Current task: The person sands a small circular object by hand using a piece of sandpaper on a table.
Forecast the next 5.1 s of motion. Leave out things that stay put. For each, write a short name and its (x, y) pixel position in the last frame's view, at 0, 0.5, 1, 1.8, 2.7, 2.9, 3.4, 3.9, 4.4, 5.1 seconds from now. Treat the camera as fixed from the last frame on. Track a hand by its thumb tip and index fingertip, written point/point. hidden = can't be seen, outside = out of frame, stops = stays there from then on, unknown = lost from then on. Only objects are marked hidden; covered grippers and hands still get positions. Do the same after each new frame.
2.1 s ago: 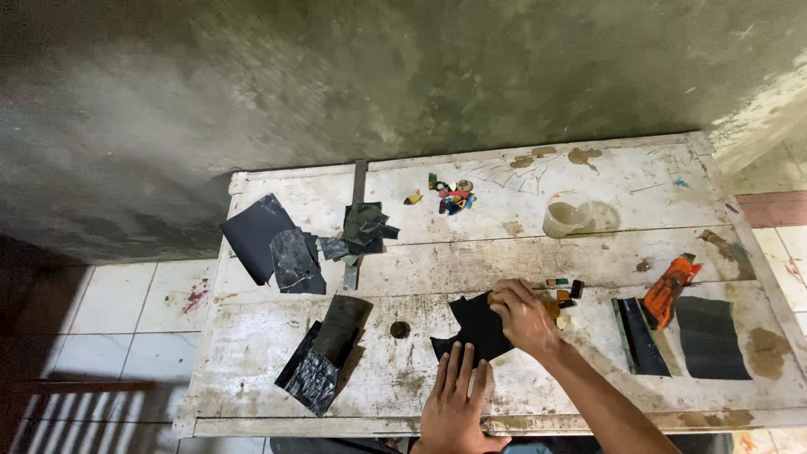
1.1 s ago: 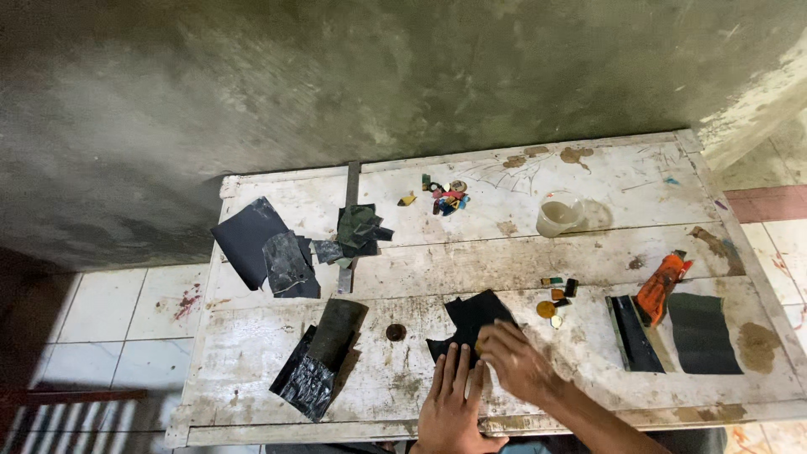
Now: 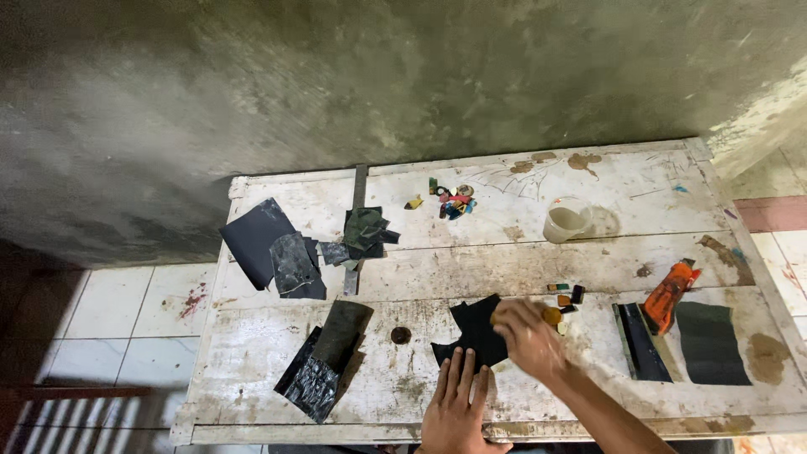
small amber disc: (498, 319) (499, 301) (495, 313) (494, 310) (490, 336) (499, 305) (495, 322) (487, 345) (488, 338) (489, 344)
right hand: (495, 324)/(494, 324) (499, 305)/(499, 306) (495, 317)/(492, 318) (493, 315)/(492, 316) (526, 367)/(498, 328) (497, 309)/(498, 309) (494, 325)/(493, 325) (485, 350)/(483, 346) (488, 341)/(488, 339) (493, 347)/(490, 346)

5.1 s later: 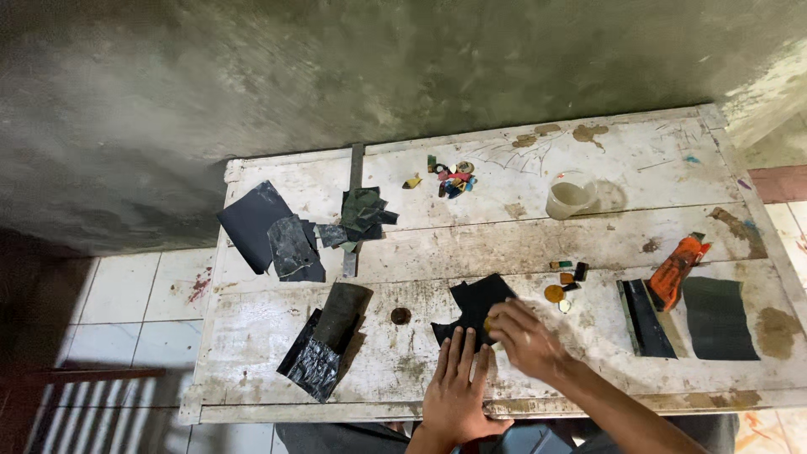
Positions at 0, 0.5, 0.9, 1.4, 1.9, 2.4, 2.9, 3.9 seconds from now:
small amber disc: (489, 324) (486, 326) (500, 288) (505, 279) (497, 301) (492, 325) (491, 335) (497, 364)
left hand: (513, 420)/(487, 346) (511, 419)/(487, 347) (513, 422)/(487, 346) (515, 420)/(488, 346) (513, 421)/(488, 347) (512, 421)/(486, 346) (512, 423)/(486, 347) (490, 362)/(503, 347)
right hand: (493, 326)/(490, 326) (488, 326)/(487, 323) (499, 293)/(499, 290) (500, 284)/(502, 283) (494, 306)/(495, 302) (491, 327)/(493, 326) (493, 334)/(492, 332) (506, 316)/(529, 295)

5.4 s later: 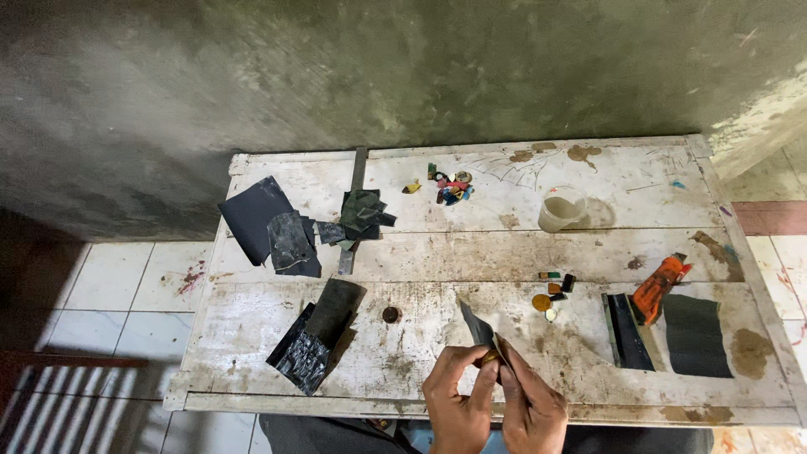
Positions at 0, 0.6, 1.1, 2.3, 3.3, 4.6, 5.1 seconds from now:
torn black sandpaper piece: (485, 340) (497, 361) (528, 370) (523, 379) (503, 395) stops
left hand: (492, 362)/(489, 350) (489, 350)/(486, 342) (490, 356)/(486, 350) (501, 364)/(498, 356) (476, 350)/(482, 351) stops
right hand: (505, 375)/(510, 350) (521, 371)/(532, 372) (533, 362)/(527, 361) (521, 366)/(522, 358) (498, 373)/(491, 391) (497, 371)/(501, 394) (497, 369)/(499, 392)

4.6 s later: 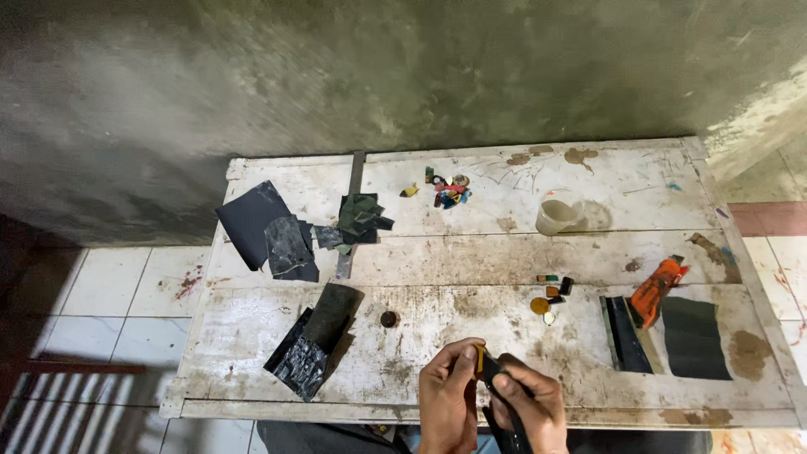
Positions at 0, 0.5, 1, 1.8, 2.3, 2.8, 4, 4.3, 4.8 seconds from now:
small amber disc: (478, 358) (476, 350) (481, 355) (483, 360) (492, 368) (476, 356) (485, 361) (489, 362) (502, 370)
torn black sandpaper piece: (502, 396) (503, 392) (506, 395) (507, 398) (519, 392) (504, 391) (527, 391) stops
left hand: (473, 349)/(482, 343) (472, 345)/(480, 342) (478, 350)/(483, 350) (478, 351)/(483, 355) (484, 353)/(490, 351) (474, 346)/(485, 342) (478, 350)/(485, 341) (486, 357)/(480, 335) (504, 370)/(496, 360)
right hand: (495, 372)/(500, 395) (495, 371)/(497, 393) (502, 368)/(495, 386) (502, 376)/(505, 403) (510, 370)/(508, 385) (498, 372)/(487, 379) (523, 368)/(517, 374) (521, 379)/(523, 353) (525, 369)/(519, 360)

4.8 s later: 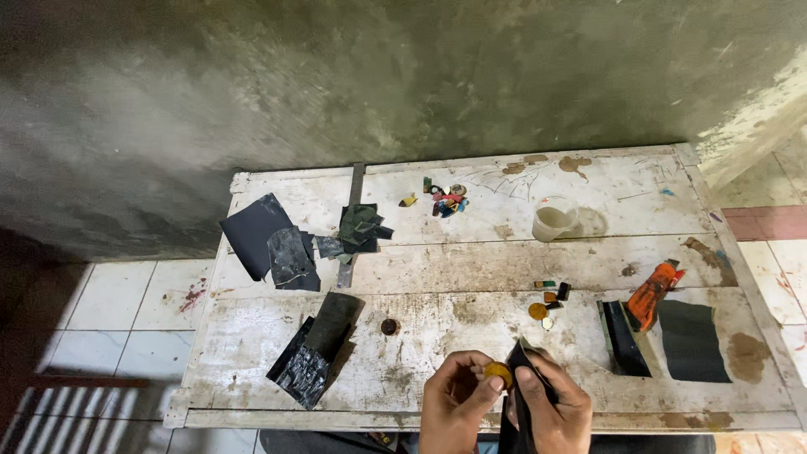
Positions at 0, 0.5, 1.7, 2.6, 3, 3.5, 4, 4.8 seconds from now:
torn black sandpaper piece: (521, 392) (517, 391) (514, 385) (507, 383) (511, 379) (506, 381) (508, 373) (511, 371)
right hand: (521, 373)/(515, 364) (522, 372)/(515, 377) (522, 358)/(516, 374) (518, 354)/(513, 373) (521, 348)/(521, 373) (518, 350)/(512, 370) (518, 343)/(516, 366) (520, 343)/(516, 364)

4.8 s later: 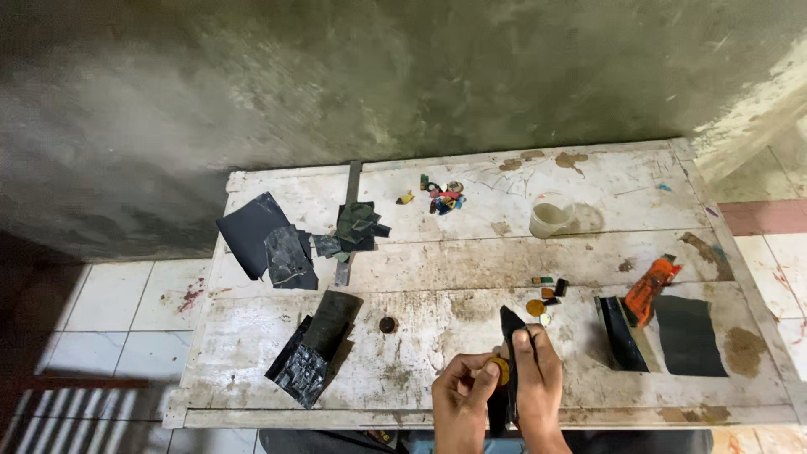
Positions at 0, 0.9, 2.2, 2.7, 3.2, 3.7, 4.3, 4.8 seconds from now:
small amber disc: (498, 371) (484, 360) (475, 341) (483, 345) (483, 351) (479, 346) (486, 354) (482, 346)
torn black sandpaper piece: (508, 366) (495, 368) (490, 362) (494, 361) (494, 350) (492, 362) (496, 353) (493, 363)
left hand: (494, 361)/(497, 360) (483, 351)/(485, 353) (474, 333)/(479, 336) (479, 339)/(483, 342) (490, 347)/(487, 339) (483, 343)/(481, 342) stops
right hand: (517, 337)/(513, 358) (506, 336)/(504, 356) (498, 327)/(496, 346) (504, 328)/(499, 344) (504, 316)/(501, 338) (502, 329)/(498, 344) (503, 320)/(500, 340) (501, 328)/(496, 345)

